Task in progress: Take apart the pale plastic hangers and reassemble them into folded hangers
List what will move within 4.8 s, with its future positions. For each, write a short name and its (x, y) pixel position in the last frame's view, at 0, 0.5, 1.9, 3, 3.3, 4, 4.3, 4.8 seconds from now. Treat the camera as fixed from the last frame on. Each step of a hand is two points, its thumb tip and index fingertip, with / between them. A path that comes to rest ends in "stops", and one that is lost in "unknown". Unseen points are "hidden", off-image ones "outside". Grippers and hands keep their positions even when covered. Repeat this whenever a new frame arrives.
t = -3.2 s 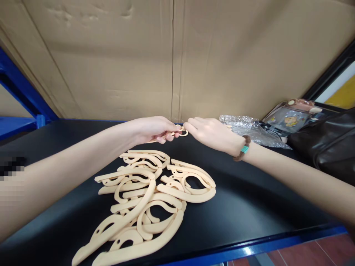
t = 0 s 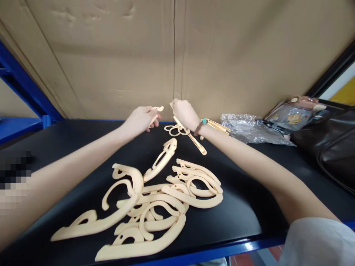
pale plastic folding hanger: (187, 132) (198, 111) (179, 135) (180, 118) (187, 120) (195, 121) (198, 126) (219, 121)
left hand: (160, 112)/(160, 119) (158, 107)/(159, 112) (192, 136)/(177, 135) (175, 118)/(177, 126) (174, 114)/(172, 122) (174, 111)/(174, 120) (177, 110)/(175, 115) (183, 121)/(183, 128)
right hand: (175, 106)/(171, 109) (199, 64)/(187, 56) (200, 131)/(194, 134) (187, 118)/(184, 117) (181, 116)/(183, 118) (182, 113)/(180, 113) (189, 110)/(184, 114) (201, 103)/(196, 109)

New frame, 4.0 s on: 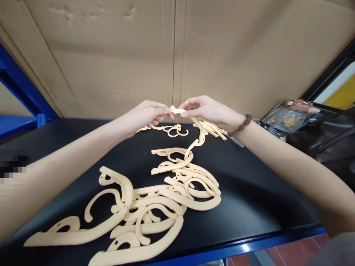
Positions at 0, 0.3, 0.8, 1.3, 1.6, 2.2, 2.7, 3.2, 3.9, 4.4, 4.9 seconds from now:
pale plastic folding hanger: (193, 122) (197, 127) (217, 123) (194, 109) (185, 127) (186, 130) (204, 123) hidden hidden hidden hidden
left hand: (172, 112)/(172, 121) (175, 111)/(174, 116) (181, 122)/(182, 129) (182, 114)/(190, 128) (179, 132)/(184, 135) (183, 130)/(189, 137) (154, 123)/(153, 121) (196, 141)/(196, 141) (172, 129)/(172, 128) (144, 135)/(144, 128) (170, 151)/(163, 150)
right hand: (180, 114)/(178, 115) (188, 111)/(183, 115) (199, 105)/(194, 111) (218, 102)/(214, 97) (198, 126)/(194, 119) (194, 129)/(190, 131) (203, 120)/(203, 122) (210, 125)/(212, 131) (195, 133)/(189, 130) (197, 134)/(193, 131) (185, 148)/(185, 151)

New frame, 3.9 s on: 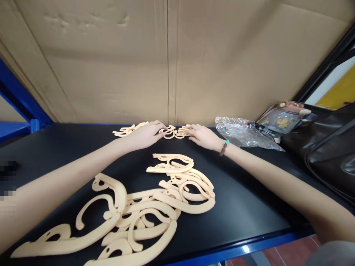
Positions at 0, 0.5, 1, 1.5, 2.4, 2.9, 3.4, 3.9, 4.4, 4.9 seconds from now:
pale plastic folding hanger: (174, 163) (174, 163) (173, 161) (174, 159) (188, 156) (191, 146) (213, 130) (174, 131) (168, 147) (149, 143)
left hand: (167, 132)/(168, 131) (139, 138)/(140, 132) (165, 155)/(158, 153) (164, 149)/(155, 145) (173, 120)/(171, 126) (167, 122)/(168, 126) (147, 124)/(144, 125) (175, 119)/(180, 132) (183, 145)/(162, 151) (176, 138)/(159, 140)
right hand: (190, 135)/(185, 132) (192, 137)/(189, 133) (180, 151)/(180, 154) (178, 150)/(177, 152) (179, 122)/(178, 125) (172, 125)/(171, 127) (191, 107)/(187, 107) (209, 109)/(214, 105) (186, 138)/(182, 140) (201, 120)/(197, 124)

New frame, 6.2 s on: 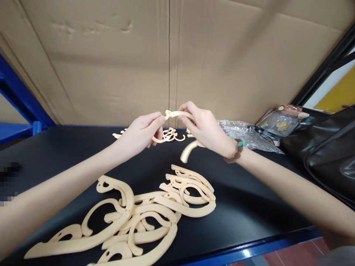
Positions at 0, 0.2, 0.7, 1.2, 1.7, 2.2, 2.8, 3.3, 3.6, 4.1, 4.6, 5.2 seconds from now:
pale plastic folding hanger: (183, 118) (190, 129) (208, 147) (200, 141) (184, 138) (179, 144) (178, 142) (198, 127) hidden hidden hidden hidden
pale plastic hanger hook: (160, 134) (165, 138) (178, 153) (169, 130) hidden hidden hidden hidden hidden hidden hidden hidden
left hand: (164, 119)/(161, 133) (168, 123)/(166, 137) (178, 140)/(177, 147) (174, 124)/(172, 127) (184, 141)/(177, 150) (177, 146)/(170, 152) (178, 143)/(177, 149) (148, 130)/(147, 132) (145, 132)/(145, 128) (145, 142)/(144, 127) (147, 139)/(149, 123) (149, 139)/(153, 125)
right hand: (182, 116)/(179, 117) (188, 122)/(180, 120) (184, 131)/(186, 138) (204, 118)/(201, 110) (205, 132)/(201, 119) (189, 145)/(185, 146) (188, 145)/(182, 147) (197, 123)/(195, 124) (196, 127)/(197, 123) (192, 136)/(190, 127) (191, 137)/(190, 129) (195, 130)/(193, 120)

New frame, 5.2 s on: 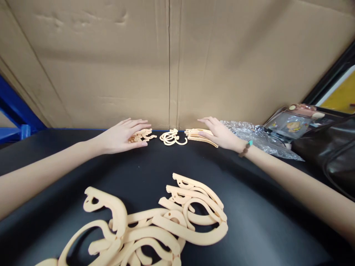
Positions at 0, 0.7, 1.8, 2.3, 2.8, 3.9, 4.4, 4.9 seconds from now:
pale plastic folding hanger: (200, 211) (200, 198) (236, 161) (248, 159) (240, 160) (172, 172) (158, 164) (181, 145)
pale plastic folding hanger: (92, 239) (113, 213) (122, 217) stops
short pale hanger arm tip: hidden hidden (189, 145) (195, 166) (134, 132) hidden hidden hidden
left hand: (148, 144)/(152, 128) (175, 199)/(182, 169) (203, 134)/(199, 137) (197, 152)/(189, 159) (143, 127)/(143, 128) (203, 178)/(180, 175) (188, 150)/(162, 154) (175, 128)/(176, 126)
right hand: (199, 133)/(196, 122) (198, 178)/(201, 183) (213, 134)/(210, 136) (212, 133)/(213, 144) (221, 117)/(215, 113) (190, 159)/(189, 161) (202, 124)/(197, 126) (181, 131)/(183, 145)

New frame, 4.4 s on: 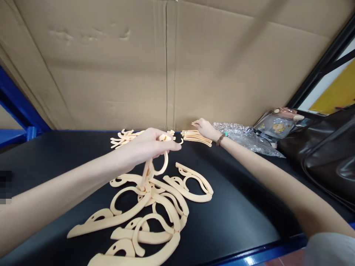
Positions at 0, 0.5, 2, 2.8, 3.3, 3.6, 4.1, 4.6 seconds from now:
pale plastic folding hanger: (157, 157) (176, 142) (189, 157) (186, 144) (193, 137) (200, 134) hidden hidden
short pale hanger arm tip: hidden hidden hidden (171, 157) (186, 157) (152, 125) (146, 135) hidden
left hand: (182, 146)/(160, 149) (171, 128)/(173, 127) (172, 127)/(170, 126) (181, 146)/(181, 153) (190, 150)/(186, 160) (153, 125)/(157, 127) (153, 133)/(155, 132) (194, 165)/(185, 166)
right hand: (197, 125)/(193, 127) (176, 131)/(178, 143) (209, 129)/(207, 126) (198, 144)/(192, 147) (193, 135)/(194, 144) (199, 127)/(194, 126) (180, 158)/(183, 156) (192, 160)/(193, 160)

